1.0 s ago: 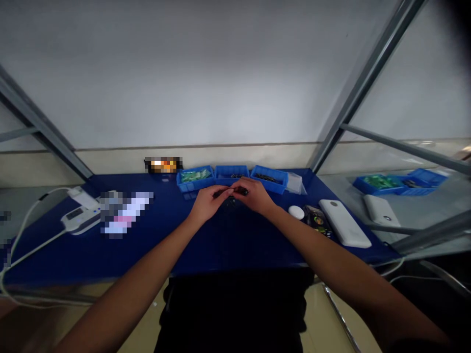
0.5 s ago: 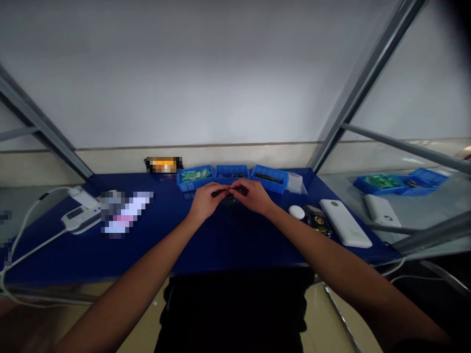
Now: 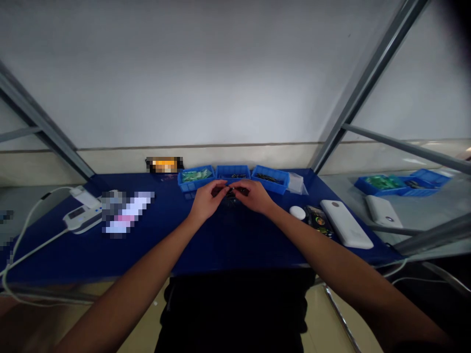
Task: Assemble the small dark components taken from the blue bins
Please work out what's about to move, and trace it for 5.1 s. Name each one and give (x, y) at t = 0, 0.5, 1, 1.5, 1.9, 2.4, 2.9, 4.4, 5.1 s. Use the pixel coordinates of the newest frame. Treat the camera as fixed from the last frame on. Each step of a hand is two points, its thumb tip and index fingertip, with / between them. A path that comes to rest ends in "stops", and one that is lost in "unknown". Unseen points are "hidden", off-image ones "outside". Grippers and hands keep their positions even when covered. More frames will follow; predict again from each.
left hand: (228, 189)/(228, 183) (229, 192)/(233, 190) (228, 193)/(232, 188) (230, 193)/(233, 191) (227, 195)/(232, 191) (229, 193)/(228, 189) (230, 190)/(231, 193) (231, 193)/(233, 192) (228, 193)/(230, 182)

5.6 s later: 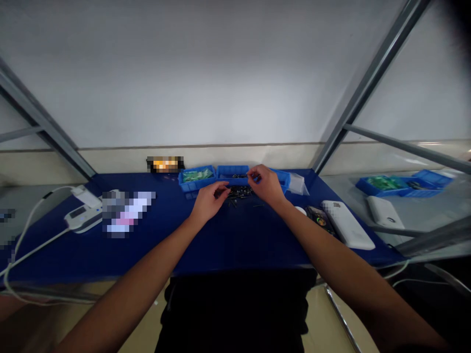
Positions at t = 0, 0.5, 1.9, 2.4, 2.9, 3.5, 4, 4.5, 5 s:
right hand: (252, 177)/(248, 175) (248, 175)/(243, 175) (239, 186)/(237, 187) (236, 189)/(234, 190) (236, 192)/(234, 191) (235, 190)/(233, 189) (235, 189)/(232, 186) (236, 192)/(233, 192) (239, 187)/(234, 182)

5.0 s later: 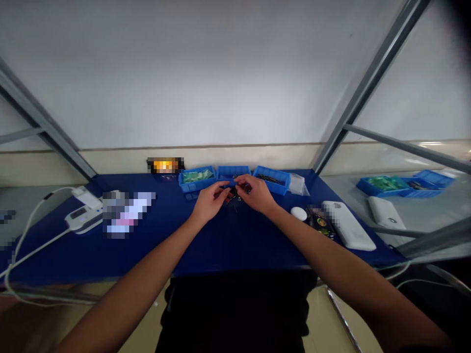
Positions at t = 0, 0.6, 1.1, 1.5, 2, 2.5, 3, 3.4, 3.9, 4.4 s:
small dark component: (233, 186) (229, 189) (232, 189) (232, 187) (231, 188) (229, 188) (232, 188) (234, 187) (257, 160) (256, 172)
right hand: (239, 187)/(235, 182) (234, 193)/(232, 191) (236, 190)/(235, 191) (238, 191)/(231, 183) (235, 192)/(232, 190) (236, 190)/(230, 188) (237, 194)/(234, 194) (238, 191)/(236, 191) (261, 168)/(257, 165) (260, 176)/(256, 175)

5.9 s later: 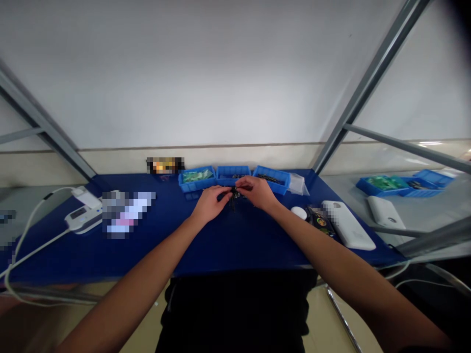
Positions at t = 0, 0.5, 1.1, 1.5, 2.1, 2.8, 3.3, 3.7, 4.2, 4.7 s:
right hand: (239, 190)/(237, 186) (235, 192)/(234, 182) (236, 189)/(236, 186) (235, 193)/(230, 191) (234, 194)/(231, 185) (234, 191)/(232, 188) (234, 194)/(228, 191) (234, 192)/(229, 192) (234, 193)/(234, 193) (235, 195)/(229, 192)

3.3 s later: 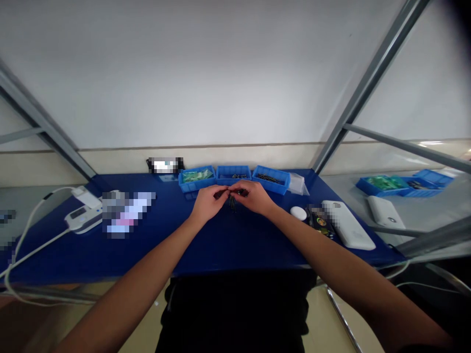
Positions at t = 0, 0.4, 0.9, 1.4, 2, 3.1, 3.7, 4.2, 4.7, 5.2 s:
small dark component: (228, 189) (229, 189) (232, 190) (228, 189) (231, 190) (248, 173) hidden hidden hidden hidden
right hand: (234, 194)/(228, 191) (234, 192)/(229, 192) (234, 193)/(234, 193) (235, 195)/(229, 191) (237, 194)/(232, 192) (250, 174)/(249, 174) (238, 196)/(236, 195) (238, 192)/(235, 192) (234, 192)/(231, 192) (238, 187)/(231, 185)

